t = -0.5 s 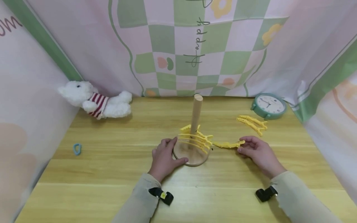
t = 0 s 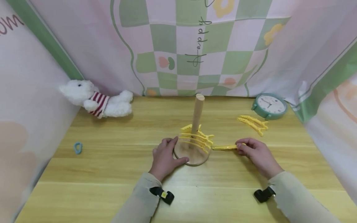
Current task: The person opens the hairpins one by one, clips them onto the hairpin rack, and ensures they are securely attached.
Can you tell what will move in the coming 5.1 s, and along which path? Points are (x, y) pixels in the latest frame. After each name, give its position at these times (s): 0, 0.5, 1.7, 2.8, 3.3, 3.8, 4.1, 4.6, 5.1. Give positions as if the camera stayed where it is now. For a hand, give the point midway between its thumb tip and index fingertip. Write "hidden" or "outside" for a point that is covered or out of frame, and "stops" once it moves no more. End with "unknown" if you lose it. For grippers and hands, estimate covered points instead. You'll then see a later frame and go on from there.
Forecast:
yellow hair clip: (228, 147) (227, 150) (224, 133) (200, 126) (195, 125) (195, 128) stops
right hand: (244, 143) (241, 151) (245, 147) (217, 135) (211, 135) (211, 137) (213, 137) (213, 138) (218, 136)

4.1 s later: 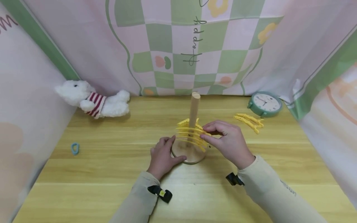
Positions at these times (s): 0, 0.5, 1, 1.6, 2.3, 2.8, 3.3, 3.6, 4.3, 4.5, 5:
right hand: (209, 135) (210, 136) (214, 134) (227, 133) (245, 126) (257, 126) (269, 127) (267, 127) (262, 128) stops

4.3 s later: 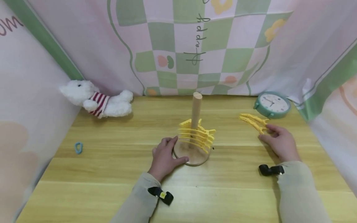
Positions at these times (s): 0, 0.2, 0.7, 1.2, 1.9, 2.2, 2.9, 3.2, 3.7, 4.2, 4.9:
yellow hair clip: (253, 123) (253, 123) (253, 125) (256, 119) (234, 120) (232, 119) (214, 122) (202, 119) (195, 121) (196, 121) (198, 123)
right hand: (269, 129) (269, 130) (271, 128) (273, 125) (258, 125) (256, 127) (237, 127) (225, 125) (215, 127) (217, 129) (219, 129)

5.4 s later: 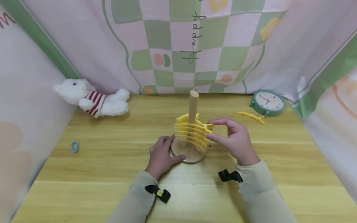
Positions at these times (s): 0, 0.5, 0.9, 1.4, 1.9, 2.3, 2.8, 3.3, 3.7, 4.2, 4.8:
right hand: (216, 129) (216, 129) (222, 125) (235, 119) (248, 115) (260, 116) (272, 120) (271, 119) (268, 118) stops

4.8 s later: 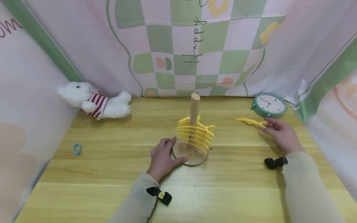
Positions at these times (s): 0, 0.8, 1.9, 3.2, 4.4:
yellow hair clip: (252, 122) (244, 120) (212, 126) (192, 121) (193, 124)
right hand: (270, 124) (263, 127) (237, 128) (221, 124) (218, 125)

